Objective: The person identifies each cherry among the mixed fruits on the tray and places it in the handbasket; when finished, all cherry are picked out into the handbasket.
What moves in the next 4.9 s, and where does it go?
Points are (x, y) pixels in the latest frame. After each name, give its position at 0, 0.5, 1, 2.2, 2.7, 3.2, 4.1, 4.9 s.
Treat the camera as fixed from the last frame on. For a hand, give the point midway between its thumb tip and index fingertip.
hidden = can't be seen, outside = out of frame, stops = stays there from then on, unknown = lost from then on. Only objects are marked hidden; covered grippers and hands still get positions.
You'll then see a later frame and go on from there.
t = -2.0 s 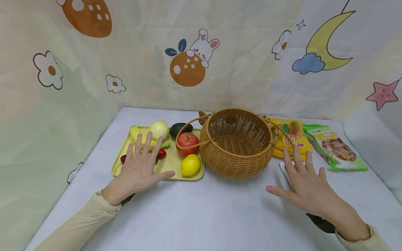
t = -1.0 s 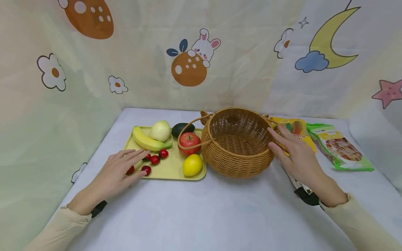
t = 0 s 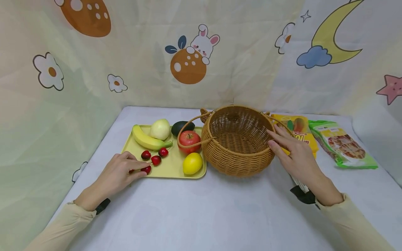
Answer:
red cherry: (146, 169) (146, 169) (142, 163) (198, 118) (229, 117) (248, 119) (254, 130) hidden
left hand: (148, 171) (147, 171) (143, 165) (201, 119) (233, 118) (251, 121) (259, 131) (259, 132)

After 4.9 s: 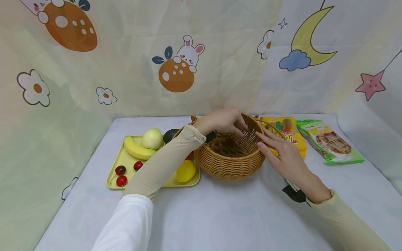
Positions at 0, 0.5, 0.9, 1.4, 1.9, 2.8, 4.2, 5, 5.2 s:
bright red cherry: (121, 181) (121, 181) (121, 181) (121, 181) (121, 181) (121, 181) (123, 181) (139, 164) (153, 160)
left hand: (248, 134) (250, 131) (248, 118) (218, 120) (165, 147) (121, 180) (125, 182) (141, 166) (155, 162)

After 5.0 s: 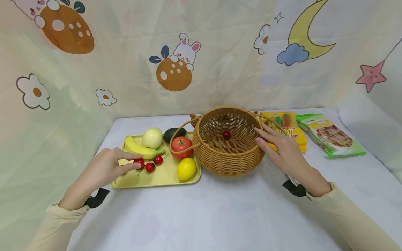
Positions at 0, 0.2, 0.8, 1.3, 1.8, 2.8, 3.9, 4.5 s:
bright red cherry: (139, 163) (152, 159) (185, 141) (214, 129) (233, 125) (242, 132) hidden hidden
left hand: (142, 165) (155, 161) (190, 144) (216, 130) (236, 126) (247, 134) stops

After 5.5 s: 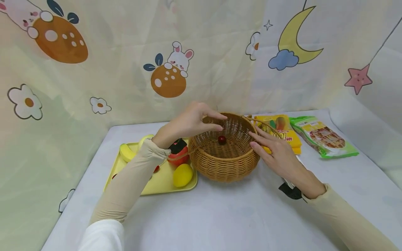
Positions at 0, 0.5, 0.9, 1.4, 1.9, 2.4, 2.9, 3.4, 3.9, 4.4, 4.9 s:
dark red cherry: (115, 176) (115, 176) (115, 176) (115, 176) (117, 178) (116, 180) (116, 180) (114, 179) (123, 167) (159, 148) (197, 130)
left hand: (226, 125) (177, 141) (142, 162) (121, 174) (122, 179) (120, 180) (121, 180) (119, 180) (127, 168) (164, 151) (203, 133)

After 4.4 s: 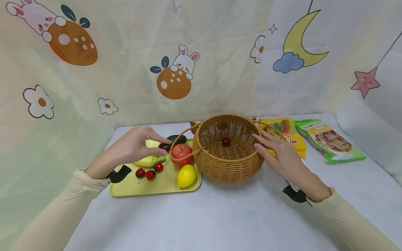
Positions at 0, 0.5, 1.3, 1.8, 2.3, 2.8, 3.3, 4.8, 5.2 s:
dark red cherry: (165, 147) (202, 130) (236, 128) (241, 135) (240, 137) (240, 138) (247, 156) stops
left hand: (169, 151) (208, 133) (241, 130) (246, 136) (245, 138) (245, 139) (245, 138) (227, 123) (196, 128)

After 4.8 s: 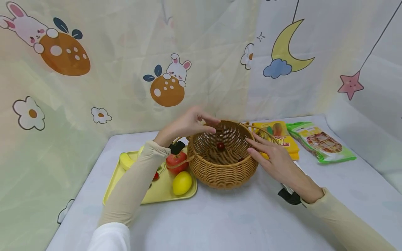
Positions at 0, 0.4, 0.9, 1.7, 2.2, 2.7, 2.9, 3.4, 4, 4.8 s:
red cherry: (135, 182) (135, 182) (135, 182) (135, 182) (135, 183) (136, 183) (136, 183) (135, 183) (131, 184) (133, 169)
left hand: (220, 128) (190, 134) (148, 157) (132, 184) (136, 184) (138, 185) (138, 186) (137, 185) (133, 186) (134, 172)

